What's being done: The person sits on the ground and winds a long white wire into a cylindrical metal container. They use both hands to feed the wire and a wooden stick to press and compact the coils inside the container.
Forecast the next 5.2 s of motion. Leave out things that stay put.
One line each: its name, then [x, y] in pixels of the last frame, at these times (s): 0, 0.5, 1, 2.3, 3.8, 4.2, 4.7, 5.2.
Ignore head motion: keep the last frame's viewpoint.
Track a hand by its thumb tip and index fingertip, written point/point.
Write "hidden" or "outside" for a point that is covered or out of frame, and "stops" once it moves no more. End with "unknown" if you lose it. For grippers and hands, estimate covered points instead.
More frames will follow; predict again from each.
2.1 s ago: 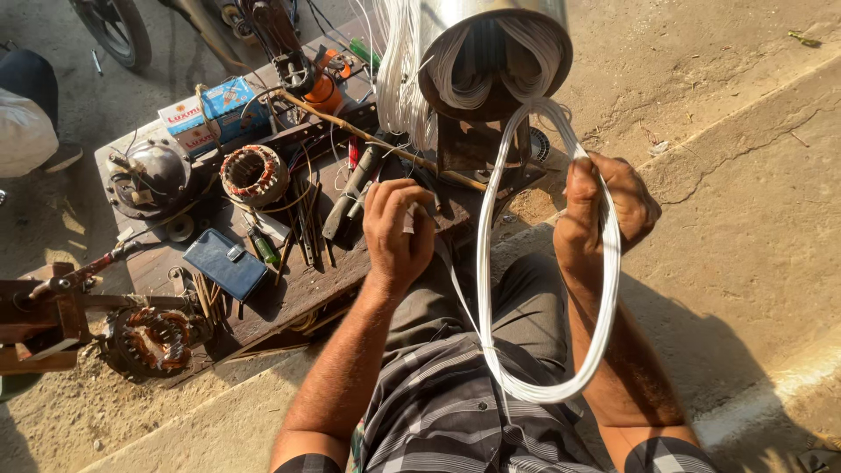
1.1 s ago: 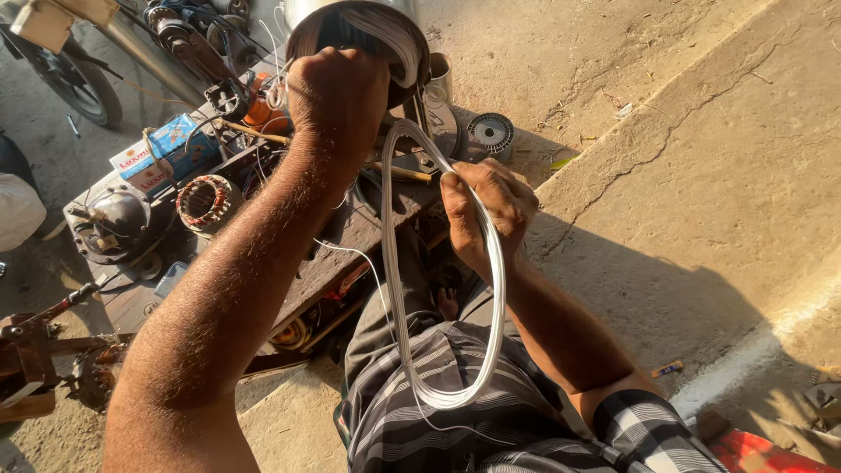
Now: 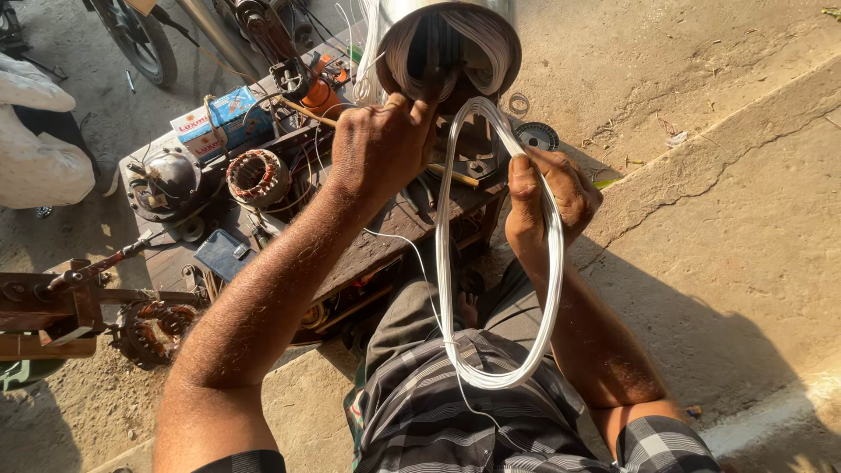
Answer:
white wire coil: [498, 244] [512, 227] [493, 219] [480, 196] [473, 193] [475, 195] [485, 202] [474, 196]
left hand: [439, 117]/[426, 91] [402, 226]/[392, 235] [455, 143]/[436, 123] [437, 131]/[423, 108] [435, 128]/[425, 113] [441, 132]/[430, 116] [446, 145]/[434, 124] [439, 132]/[428, 117]
right hand: [522, 166]/[519, 151] [540, 138]/[532, 161] [522, 148]/[530, 149] [515, 109]/[509, 105] [514, 92]/[497, 76] [504, 101]/[503, 86] [499, 112]/[503, 103] [513, 103]/[502, 89]

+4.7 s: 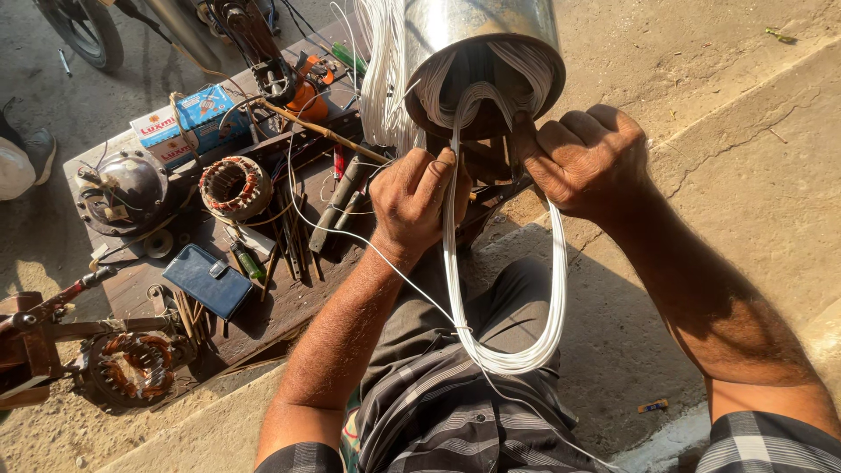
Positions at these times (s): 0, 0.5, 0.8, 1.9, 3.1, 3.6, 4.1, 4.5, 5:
white wire coil: [505, 229] [494, 222] [499, 223] [507, 230] [489, 224] [500, 209] [507, 205] [503, 198] [501, 205]
left hand: [461, 168]/[453, 148] [456, 154]/[448, 141] [458, 160]/[449, 140] [463, 169]/[454, 154] [451, 155]/[444, 141] [458, 154]/[450, 136] [460, 148]/[453, 130] [453, 150]/[447, 127] [454, 153]/[453, 134]
right hand: [521, 136]/[524, 127] [535, 128]/[525, 114] [520, 133]/[519, 109] [524, 140]/[524, 123] [515, 136]/[525, 74] [552, 144]/[578, 165] [535, 121]/[528, 109] [531, 122]/[541, 125] [540, 128]/[530, 116]

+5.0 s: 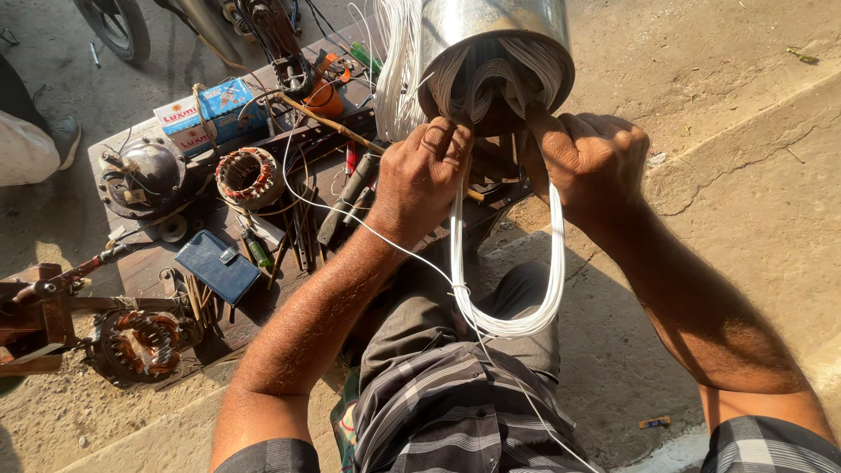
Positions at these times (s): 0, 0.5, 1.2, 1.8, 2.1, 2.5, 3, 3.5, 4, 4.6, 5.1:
white wire coil: [507, 204] [496, 192] [513, 189] [510, 173] [513, 173] [499, 159] [506, 157] [505, 155] [494, 153] [489, 156] [498, 152]
left hand: [464, 150]/[464, 131] [468, 148]/[451, 131] [457, 142]/[455, 125] [452, 150]/[448, 122] [450, 155]/[445, 137] [447, 140]/[433, 134] [445, 135]/[444, 102] [449, 134]/[439, 138] [447, 130]/[439, 117] [451, 136]/[435, 130] [454, 127]/[441, 120]
right hand: [549, 130]/[540, 117] [535, 117]/[530, 94] [554, 161]/[568, 172] [550, 139]/[570, 162] [538, 150]/[566, 162] [531, 126]/[564, 145] [531, 150]/[556, 154] [521, 135]/[575, 144] [533, 118]/[558, 138] [506, 137]/[558, 145] [525, 150]/[560, 159]

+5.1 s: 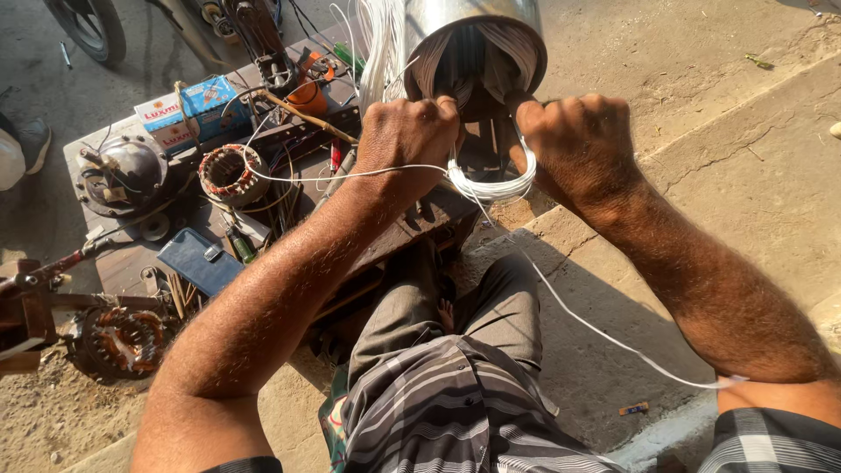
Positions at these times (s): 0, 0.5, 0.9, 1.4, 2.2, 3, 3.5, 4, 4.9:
white wire coil: [490, 145] [481, 140] [483, 140] [484, 136] [475, 138] [479, 142] [477, 147] [474, 132] [480, 141]
left hand: [447, 120]/[435, 114] [428, 130]/[431, 116] [434, 134]/[434, 100] [440, 115]/[427, 125] [450, 217]/[455, 184] [435, 136]/[437, 135] [451, 142]/[435, 128] [426, 124]/[426, 125] [459, 133]/[431, 137]
right hand: [516, 142]/[549, 150] [531, 114]/[539, 128] [518, 122]/[531, 136] [531, 102]/[546, 128] [522, 130]/[542, 153] [527, 139]/[544, 144] [523, 147]/[545, 159] [509, 129]/[546, 135] [515, 123]/[549, 145]

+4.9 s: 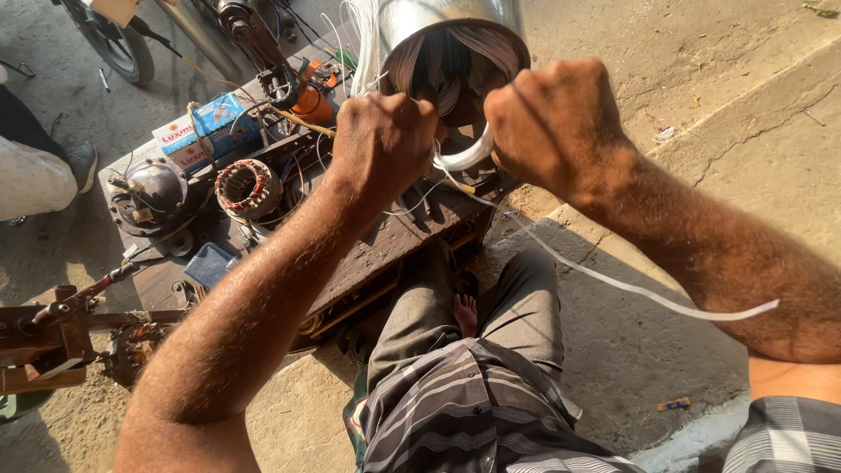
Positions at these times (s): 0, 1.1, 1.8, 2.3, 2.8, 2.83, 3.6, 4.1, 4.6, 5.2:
white wire coil: [461, 134] [492, 115] [519, 101] [521, 113] [522, 126] [523, 127] [520, 112] [501, 121] [490, 112] [448, 126]
left hand: [441, 127]/[413, 133] [445, 113]/[443, 95] [481, 109]/[476, 84] [473, 118]/[483, 91] [466, 127]/[482, 100] [468, 128]/[481, 104] [487, 128]/[470, 111] [452, 131]/[470, 106] [450, 127]/[448, 109] [417, 121]/[439, 103]
right hand: [495, 113]/[532, 133] [551, 100]/[564, 107] [525, 97]/[568, 108] [549, 97]/[570, 100] [556, 111]/[591, 135] [555, 109]/[589, 134] [573, 76]/[592, 114] [547, 110]/[549, 95] [527, 95]/[551, 112] [456, 153]/[457, 125]

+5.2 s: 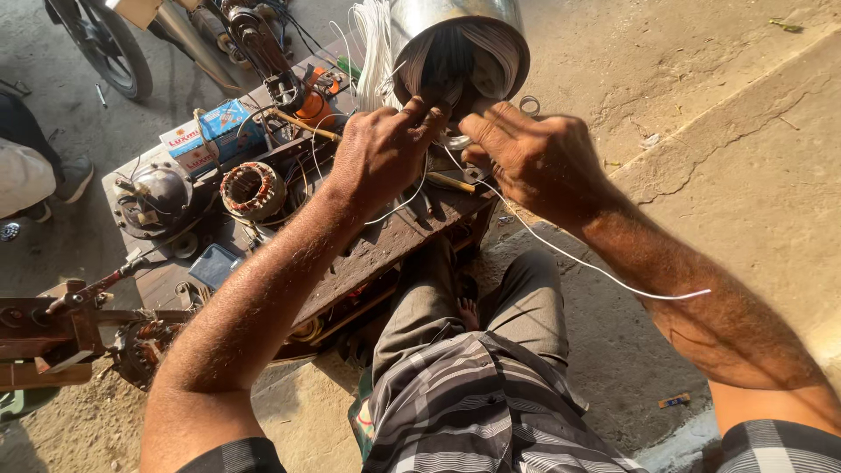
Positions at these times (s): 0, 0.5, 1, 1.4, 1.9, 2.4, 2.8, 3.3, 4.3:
white wire coil: [460, 126] [467, 125] [455, 129] [448, 139] [475, 128] [496, 114] [495, 114] [486, 109] [470, 115]
left hand: [429, 124]/[450, 106] [432, 136]/[454, 86] [432, 134]/[439, 99] [421, 147]/[433, 118] [446, 146]/[458, 113] [462, 133]/[474, 98] [462, 134]/[466, 109] [456, 128]/[449, 109] [455, 123]/[446, 117]
right hand: [470, 149]/[471, 123] [483, 152]/[473, 128] [491, 132]/[469, 130] [488, 146]/[468, 130] [530, 126]/[508, 111] [524, 101]/[545, 105] [522, 112]/[555, 128] [510, 110]/[530, 119] [494, 109]/[512, 134]

